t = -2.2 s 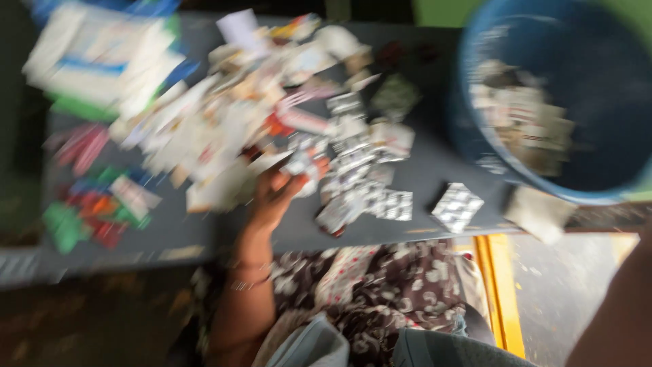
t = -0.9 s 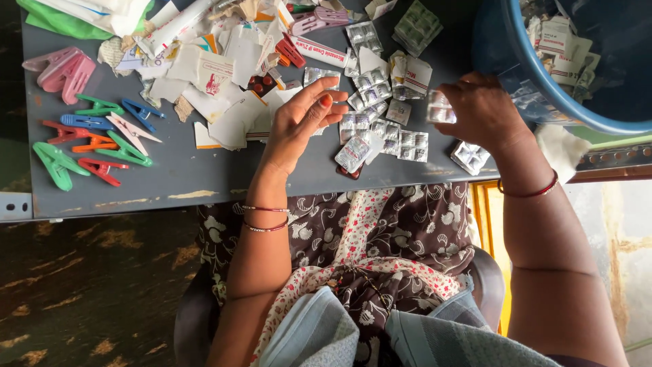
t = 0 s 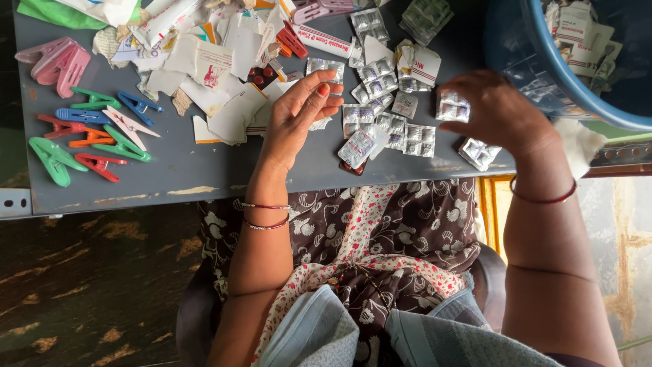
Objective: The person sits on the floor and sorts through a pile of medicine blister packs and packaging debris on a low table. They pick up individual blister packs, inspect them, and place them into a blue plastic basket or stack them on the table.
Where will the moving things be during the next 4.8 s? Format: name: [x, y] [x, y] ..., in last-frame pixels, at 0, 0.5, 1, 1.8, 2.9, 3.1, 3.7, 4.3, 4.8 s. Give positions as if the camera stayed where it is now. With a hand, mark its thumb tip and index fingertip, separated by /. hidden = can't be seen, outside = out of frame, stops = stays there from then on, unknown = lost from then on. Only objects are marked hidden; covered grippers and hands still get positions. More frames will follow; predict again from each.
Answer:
silver blister pack: [453, 106] hidden hidden [474, 106] stops
silver blister pack: [420, 141] [421, 142] [371, 88] [355, 110] [334, 80] [330, 83] [330, 85] [341, 100] [345, 106]
silver blister pack: [393, 131] [393, 131] [393, 131] [393, 131] [393, 131] [391, 124] [395, 136] [380, 90] [353, 108]
left hand: [323, 88]/[334, 76] [325, 90]/[334, 78] [346, 114]/[343, 82] [322, 111]/[327, 134] [332, 110]/[328, 61] [334, 113]/[327, 63] [332, 111]/[328, 61] [339, 132]/[337, 71] [354, 142]/[352, 73]
right hand: [440, 134]/[440, 89] [418, 157]/[411, 115] [387, 83]/[391, 76] [348, 135]/[361, 126] [392, 150]/[393, 102] [389, 154]/[392, 106] [390, 136]/[404, 119] [397, 96]/[396, 78] [364, 119]/[359, 100]

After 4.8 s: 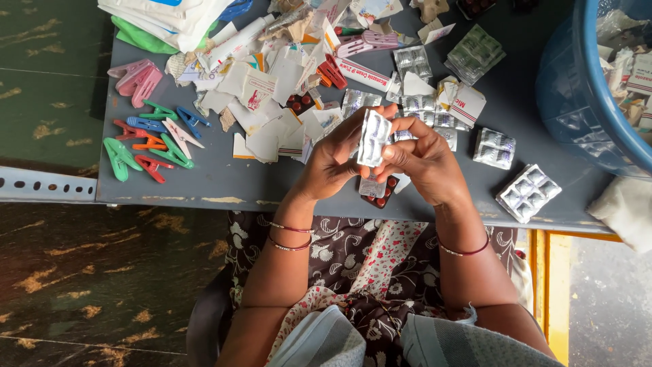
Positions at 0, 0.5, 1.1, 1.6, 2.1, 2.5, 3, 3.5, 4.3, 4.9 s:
silver blister pack: [364, 138] [365, 135] [348, 120] [362, 138] [369, 144] [370, 144] [376, 156] [374, 159] [369, 153] [371, 152]
silver blister pack: [375, 139] [375, 139] [386, 122] [390, 143] [375, 152] [374, 149] [379, 157] [377, 160] [372, 154] [373, 153]
left hand: [372, 170]/[377, 107] [363, 167]/[372, 109] [343, 145]/[359, 106] [344, 144]/[354, 152] [355, 168]/[380, 137] [358, 164]/[380, 131] [369, 170]/[384, 138] [368, 175]/[383, 155] [363, 177]/[382, 148] [368, 176]/[383, 142]
right hand: [388, 149]/[385, 131] [388, 152]/[385, 143] [398, 141]/[395, 131] [413, 136]/[408, 129] [397, 145]/[396, 140] [392, 143]/[398, 134] [372, 181]/[370, 128] [369, 187]/[366, 134] [377, 177]/[377, 163] [378, 169]/[381, 156]

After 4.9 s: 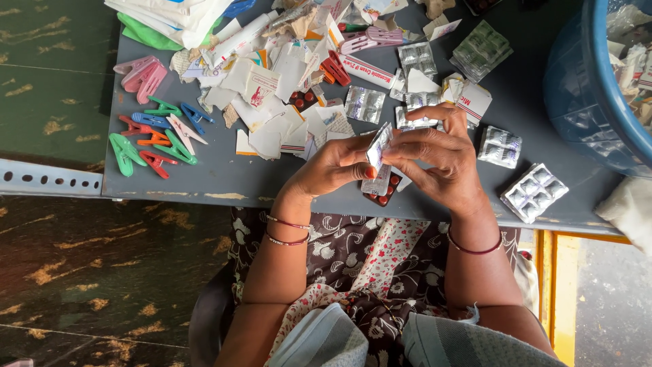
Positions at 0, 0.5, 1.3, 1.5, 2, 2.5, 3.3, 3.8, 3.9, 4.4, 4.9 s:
silver blister pack: [378, 148] [379, 150] [376, 151] [374, 151] [376, 139] [379, 123] [388, 125] [386, 126] [386, 126] stops
silver blister pack: [380, 149] [381, 151] [378, 152] [376, 152] [379, 139] [380, 124] [388, 125] [386, 126] [386, 126] stops
left hand: [374, 173]/[390, 139] [374, 175]/[390, 153] [367, 156]/[378, 168] [363, 152]/[380, 163] [362, 147]/[373, 150] [374, 130]/[374, 116] [375, 133]/[378, 129] [373, 134]/[375, 132] [373, 134]/[373, 134] [373, 136]/[371, 140] [372, 136]/[378, 121]
right hand: [384, 166]/[388, 152] [381, 170]/[386, 150] [375, 173]/[371, 130] [375, 173]/[371, 130] [382, 161]/[395, 110] [396, 132]/[403, 120] [396, 129]/[403, 107] [395, 134]/[401, 106] [398, 135]/[399, 110] [401, 135]/[400, 117] [401, 132]/[403, 120]

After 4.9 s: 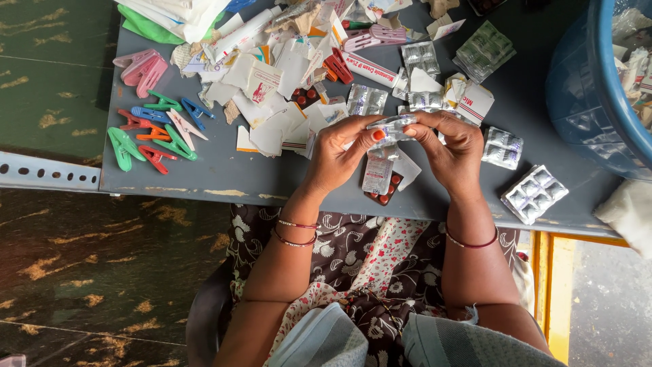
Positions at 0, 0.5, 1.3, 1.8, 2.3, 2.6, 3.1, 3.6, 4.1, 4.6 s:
silver blister pack: [391, 129] [391, 134] [391, 119] [391, 118] [392, 119] [392, 119] [388, 120] [383, 110] stops
silver blister pack: [391, 129] [391, 134] [391, 119] [391, 118] [392, 119] [392, 119] [388, 120] [384, 111] stops
left hand: [378, 134]/[385, 119] [380, 133]/[383, 118] [365, 121]/[371, 108] [364, 122]/[370, 106] [366, 123]/[373, 107] [367, 124]/[373, 108] [364, 123]/[368, 106] [375, 113]/[371, 105] [376, 115]/[367, 112] [378, 118]/[368, 112]

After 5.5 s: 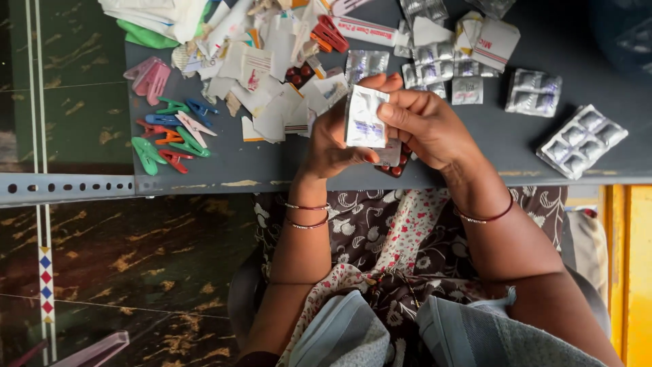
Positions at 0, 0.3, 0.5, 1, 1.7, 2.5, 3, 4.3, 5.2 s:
silver blister pack: [366, 117] [351, 105] [336, 97] [384, 119] [322, 74] [314, 93] [319, 93] [329, 83] [353, 95]
silver blister pack: [368, 117] [352, 105] [338, 96] [386, 119] [323, 74] [316, 93] [320, 92] [330, 83] [354, 95]
silver blister pack: [355, 122] [355, 122] [355, 122] [355, 122] [355, 122] [355, 122] [355, 122] [384, 106] [408, 90]
left hand: [373, 160]/[379, 78] [363, 141]/[359, 74] [364, 125]/[351, 70] [384, 142]/[381, 101] [338, 94]/[335, 54] [296, 105]/[336, 69] [302, 104]/[340, 67] [326, 98]/[348, 60] [357, 114]/[371, 77]
right hand: [386, 109]/[373, 111] [388, 101]/[373, 95] [396, 96]/[395, 69] [377, 140]/[356, 99] [386, 103]/[381, 81] outside/[401, 355] unknown

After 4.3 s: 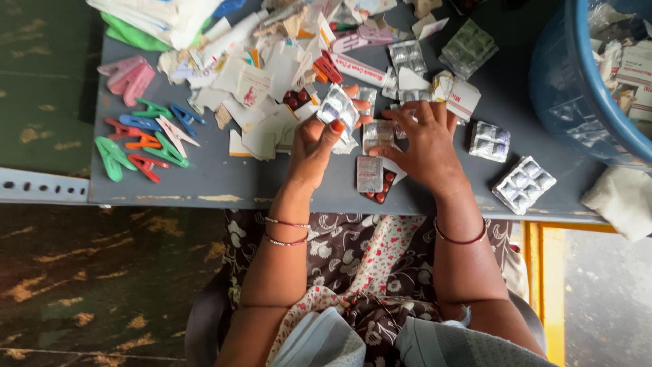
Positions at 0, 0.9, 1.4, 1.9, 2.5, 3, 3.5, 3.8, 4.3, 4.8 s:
silver blister pack: [338, 110] [358, 124] [356, 122] [358, 123] [374, 160] [374, 166] [370, 168] [366, 163] stops
silver blister pack: [339, 110] [359, 124] [357, 122] [359, 123] [376, 160] [376, 167] [371, 169] [368, 163] stops
silver blister pack: [378, 137] [402, 125] [397, 129] [396, 130] [396, 173] [382, 171] [375, 170] [371, 163] stops
left hand: [339, 123]/[354, 92] [364, 141]/[372, 110] [363, 142]/[371, 113] [368, 146]/[370, 109] [369, 180]/[378, 168] [365, 186]/[384, 167] [359, 179]/[375, 165] [356, 172]/[371, 161] [354, 169]/[369, 165] [357, 179]/[375, 160]
right hand: [374, 154]/[388, 114] [423, 117]/[409, 107] [424, 118]/[408, 98] [423, 116]/[410, 104] [404, 158]/[406, 137] [394, 203]/[393, 148] [379, 197]/[373, 146] [376, 198]/[373, 137] [377, 193]/[375, 136] [378, 192]/[375, 135]

